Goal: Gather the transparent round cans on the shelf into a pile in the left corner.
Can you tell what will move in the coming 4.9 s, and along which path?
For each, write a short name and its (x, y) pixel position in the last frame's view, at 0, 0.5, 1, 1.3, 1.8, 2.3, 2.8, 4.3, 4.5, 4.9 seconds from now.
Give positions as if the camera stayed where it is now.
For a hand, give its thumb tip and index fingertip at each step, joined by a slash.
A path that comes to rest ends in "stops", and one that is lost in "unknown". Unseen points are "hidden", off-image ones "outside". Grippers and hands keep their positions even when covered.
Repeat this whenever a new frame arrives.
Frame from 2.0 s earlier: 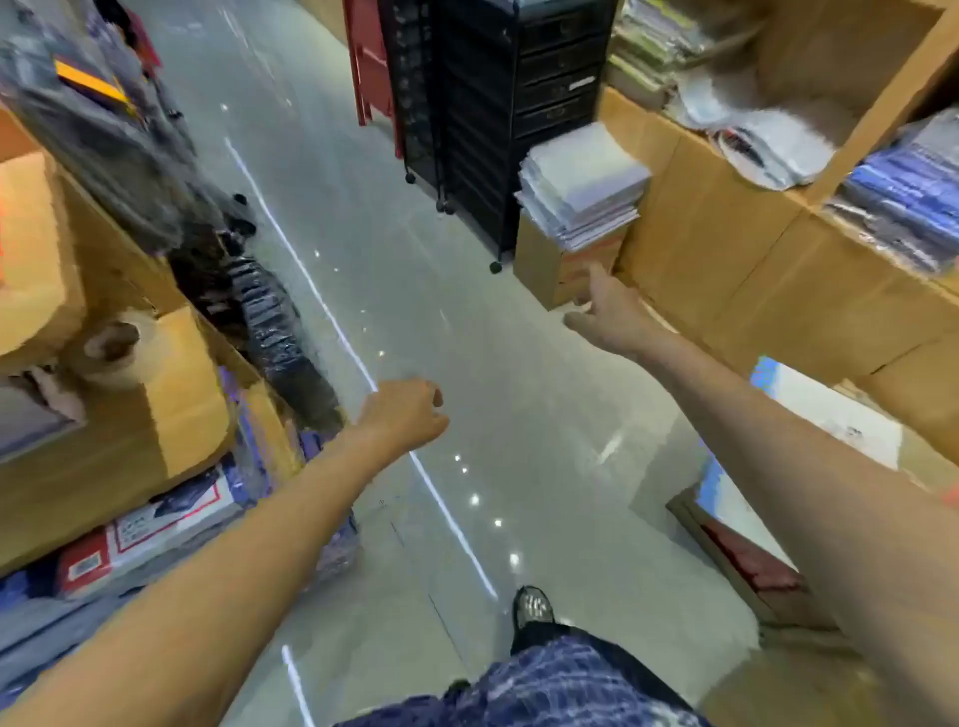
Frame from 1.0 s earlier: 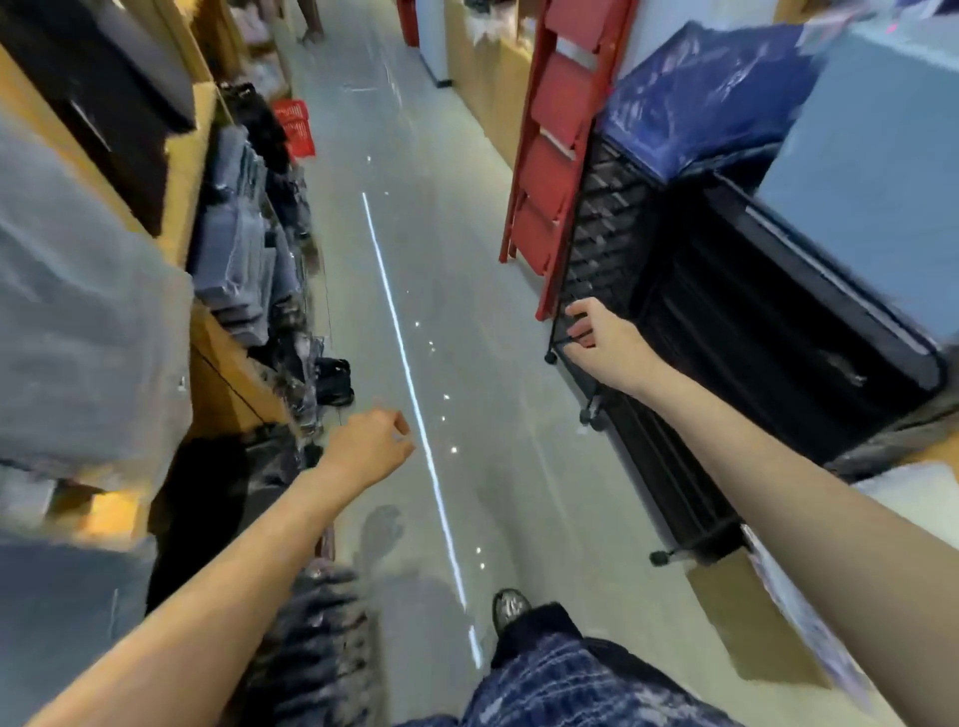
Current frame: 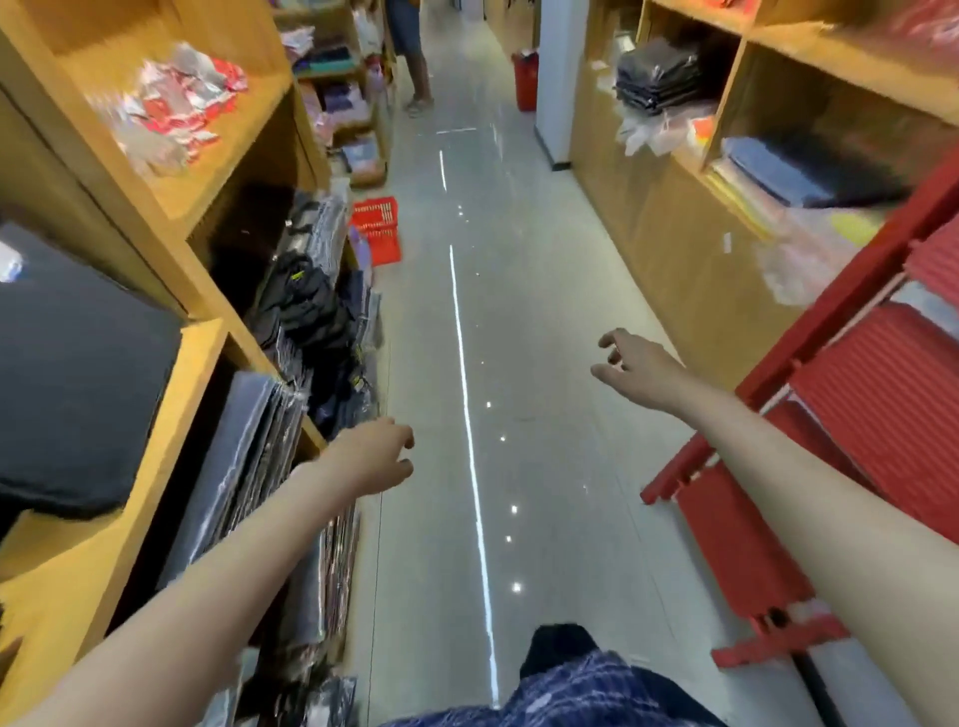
clear round jar of metal clips: hidden hidden (196, 39) (196, 39) (190, 38) (191, 8) (187, 17) (7, 201) stops
white-lidded jar with pink sticker: hidden hidden hidden (212, 69) (212, 69) (212, 66) (180, 43) (54, 190) stops
jar of coloured clips with pink sticker: hidden (133, 180) (133, 180) (133, 180) hidden hidden hidden (128, 180) (93, 208) (71, 214)
small clear jar of metal pins: hidden hidden hidden (142, 147) (142, 147) (142, 147) (142, 147) (142, 147) (140, 147) (88, 129)
left hand: (411, 456)/(411, 440) (351, 199)/(351, 201) (268, 99)/(263, 94) (232, 84)/(219, 76) (205, 76)/(185, 70) (220, 65)/(190, 60) (199, 40)/(167, 37) (145, 160)/(111, 162) (115, 188)/(84, 183) (181, 131)/(123, 129)
right hand: (590, 359)/(599, 338) (414, 156)/(421, 155) (335, 90)/(331, 83) (277, 82)/(267, 73) (194, 55)/(182, 38) (186, 13)/outside (187, 7)/(170, 19) (106, 125)/(88, 130) (162, 142)/(112, 140) (93, 108)/(54, 111)

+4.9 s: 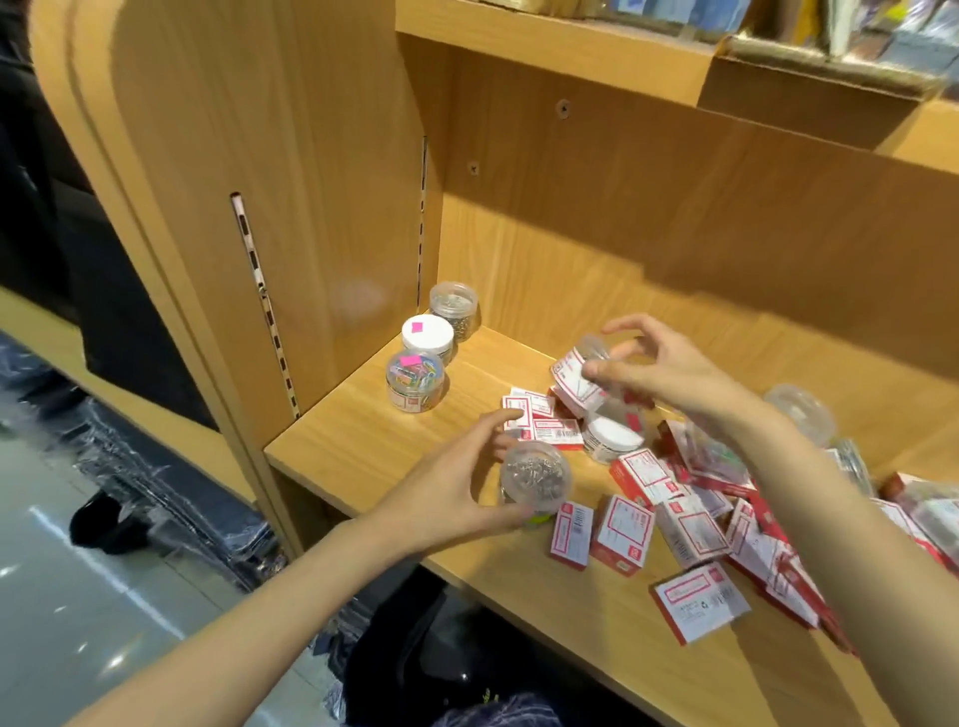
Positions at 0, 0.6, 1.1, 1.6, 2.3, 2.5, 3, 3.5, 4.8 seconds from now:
small clear jar of metal pins: (584, 375) (490, 327) stops
clear jar with yellow label: (535, 481) (425, 397) (423, 399) (413, 399) (412, 386) (408, 387) (424, 385) (406, 394) (406, 394)
small jar of coloured clips: (621, 386) (621, 384) (616, 361) (457, 367) stops
white-lidded jar with pink sticker: (613, 435) (613, 435) (613, 435) (616, 409) (620, 369) (502, 314) (419, 306) stops
large clear jar of metal clips: (799, 415) (799, 415) (799, 415) (799, 415) (799, 415) (799, 415) (799, 415) (793, 430) (581, 373)
clear plastic box of coloured pins: (721, 449) (721, 449) (721, 449) (721, 449) (721, 449) (721, 449) (721, 449) (721, 449) (471, 431)
left hand: (546, 520)/(533, 413) (428, 422)/(441, 386) (424, 413)/(437, 385) (413, 414)/(433, 378) (426, 386)/(426, 362) (425, 389)/(430, 357) (441, 387)/(443, 359) (619, 449)/(615, 431) (465, 472)/(464, 429)
right hand: (577, 371)/(592, 330) (610, 347)/(614, 336) (594, 363)/(633, 349) (493, 348)/(496, 340) (605, 389)/(634, 351) (494, 333)/(517, 298) (544, 338)/(540, 317) (766, 421)/(826, 424) (566, 387)/(596, 346)

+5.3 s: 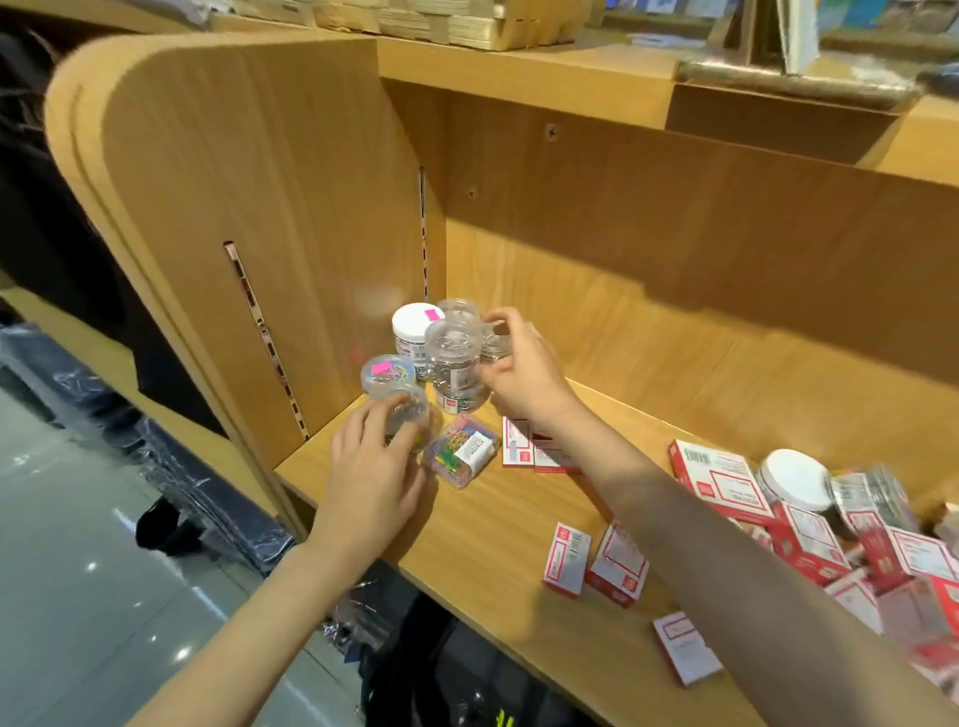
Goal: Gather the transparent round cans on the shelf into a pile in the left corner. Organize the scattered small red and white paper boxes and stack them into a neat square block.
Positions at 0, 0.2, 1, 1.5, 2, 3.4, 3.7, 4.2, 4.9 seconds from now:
jar with plain white lid: (796, 481) (796, 481) (796, 481) (786, 422) (347, 426) stops
round jar of coloured clips with red label: (872, 499) (872, 499) outside outside (520, 380) (387, 358) stops
small red and white box: hidden hidden hidden hidden hidden (666, 503) (666, 503) (686, 519) (676, 382)
small red and white box: hidden hidden hidden hidden hidden (702, 560) (701, 555) (719, 593) (689, 447)
left hand: (413, 468)/(419, 432) (470, 452)/(475, 429) (762, 479)/(758, 440) (826, 445)/(772, 386) (383, 433)/(345, 394) (682, 564)/(676, 519) (632, 461)/(623, 425) (591, 486)/(619, 449) (584, 444)/(590, 405)
right hand: (473, 369)/(476, 324) (598, 393)/(595, 374) (929, 493)/outside (913, 512)/outside (507, 405)/(521, 361) (774, 594)/(796, 565) (660, 557)/(681, 472) (675, 570)/(639, 501) (678, 393)/(676, 367)

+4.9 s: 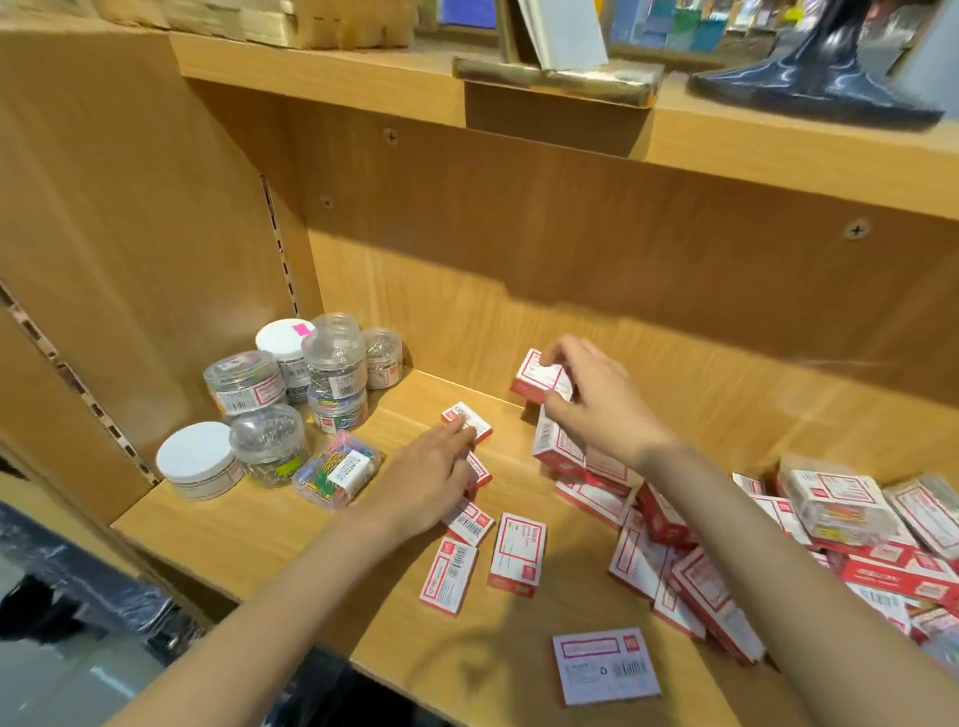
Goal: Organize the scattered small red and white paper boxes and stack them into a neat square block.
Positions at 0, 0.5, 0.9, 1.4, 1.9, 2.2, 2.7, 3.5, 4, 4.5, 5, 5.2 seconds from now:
small red and white box: (542, 379) (429, 388) (433, 390) (438, 392) (438, 392) (438, 392) (438, 392) (438, 392) (438, 392) (438, 392) hidden hidden
small red and white box: (559, 442) (459, 419) (397, 409) (391, 418) stops
small red and white box: (518, 553) (518, 553) (518, 553) (521, 552) (429, 369) stops
small red and white box: (674, 513) (674, 513) (674, 513) (674, 513) (674, 513) (674, 513) (674, 513) (674, 513) (684, 487) (437, 455) (398, 455) (393, 459)
small red and white box: hidden hidden hidden hidden hidden hidden hidden (823, 591) (650, 495) (514, 420) (461, 397) (423, 408)
small red and white box: hidden hidden hidden hidden hidden hidden hidden (768, 534) (743, 526) (485, 430) (454, 432) (456, 429)
slim red and white staple box: (448, 574) (448, 574) (448, 574) (448, 574) (441, 562) (443, 558) (507, 557) (575, 582) stops
left hand: (467, 451)/(474, 411) (400, 509)/(418, 480) (395, 522)/(419, 503) (442, 625)/(465, 503) (433, 591)/(454, 505) (430, 585)/(453, 510) (508, 601)/(539, 491) (671, 503)/(684, 443) (684, 517)/(687, 449) (442, 485)/(433, 445) (369, 495)/(386, 448) (369, 472)/(385, 435)
right hand: (546, 389)/(540, 365) (437, 382)/(438, 372) (416, 387)/(417, 391) (499, 596)/(499, 505) (426, 383)/(441, 361) (488, 490)/(466, 462) (694, 537)/(663, 507) (779, 586)/(831, 550) (722, 525)/(773, 487) (482, 448)/(516, 411) (426, 400)/(463, 390) (425, 406)/(424, 396)

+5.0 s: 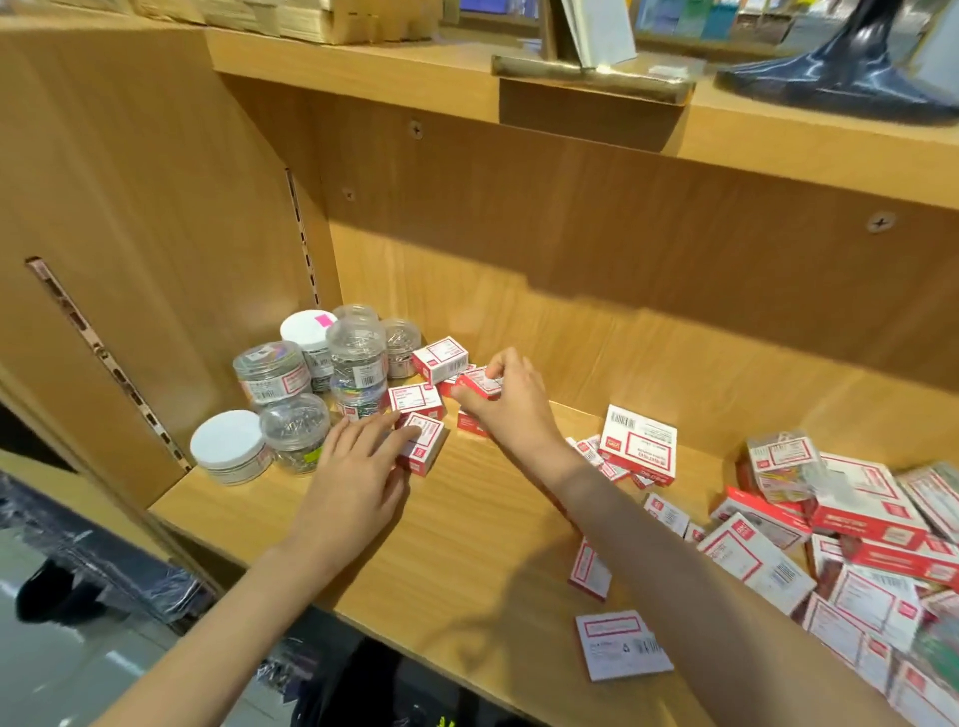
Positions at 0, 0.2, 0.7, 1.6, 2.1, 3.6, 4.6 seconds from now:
small red and white box: (481, 385) (445, 396) stops
small red and white box: hidden hidden hidden hidden (877, 660) (668, 530) (414, 488)
small red and white box: hidden hidden hidden hidden hidden (866, 552) (408, 431)
small red and white box: hidden hidden hidden hidden outside (811, 576) hidden
left hand: (393, 480)/(409, 435) (394, 458)/(409, 423) (472, 483)/(493, 453) (628, 566)/(641, 532) (836, 647)/(823, 571) (674, 557)/(647, 500) (351, 482)/(351, 445)
right hand: (448, 388)/(484, 378) (447, 394)/(446, 384) (605, 485)/(589, 448) (769, 619)/(788, 573) (896, 682)/(889, 630) (810, 598)/(883, 549) (386, 456)/(407, 429)

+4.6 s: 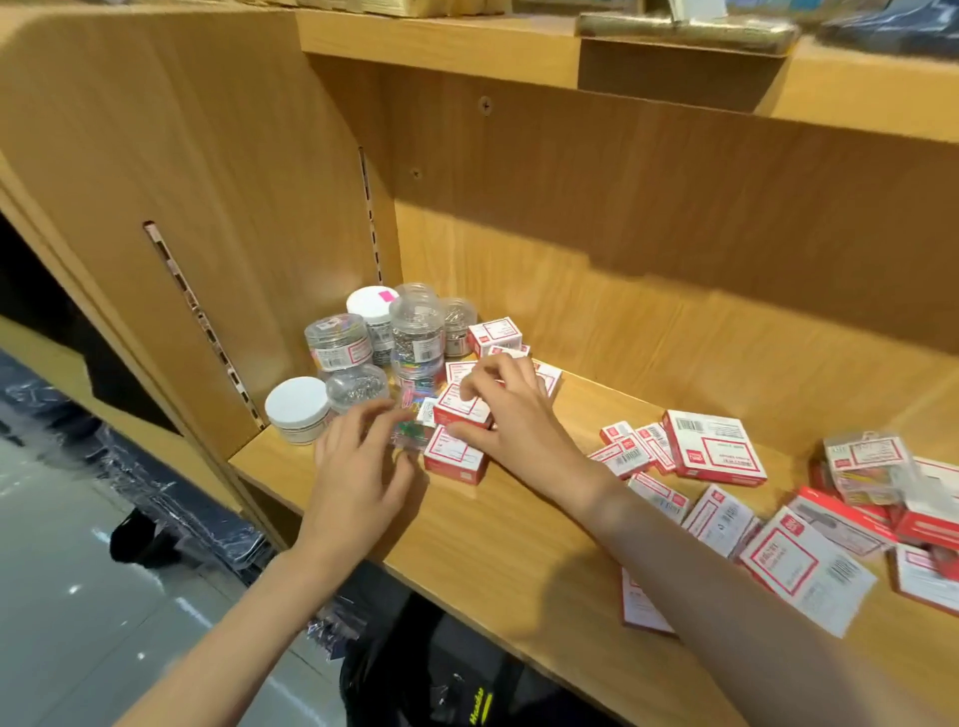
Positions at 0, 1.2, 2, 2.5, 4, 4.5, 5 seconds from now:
small clear plastic box with label: (866, 466) (928, 466) (725, 443) (402, 426) (437, 450) (405, 456) (405, 456)
flat clear round jar of pins: outside outside outside (537, 364) (472, 353) stops
flat red and white box: (842, 520) (842, 520) (842, 520) (842, 520) (842, 520) (842, 520) (882, 524)
left hand: (410, 447)/(410, 414) (836, 534)/(804, 457) (768, 473)/(743, 442) (394, 450)/(398, 402) (454, 475)/(448, 427) (787, 554)/(788, 505) (926, 560)/(882, 473)
right hand: (443, 426)/(464, 402) (919, 502)/(934, 451) outside (503, 377)/(541, 345) (636, 434)/(625, 418) outside outside

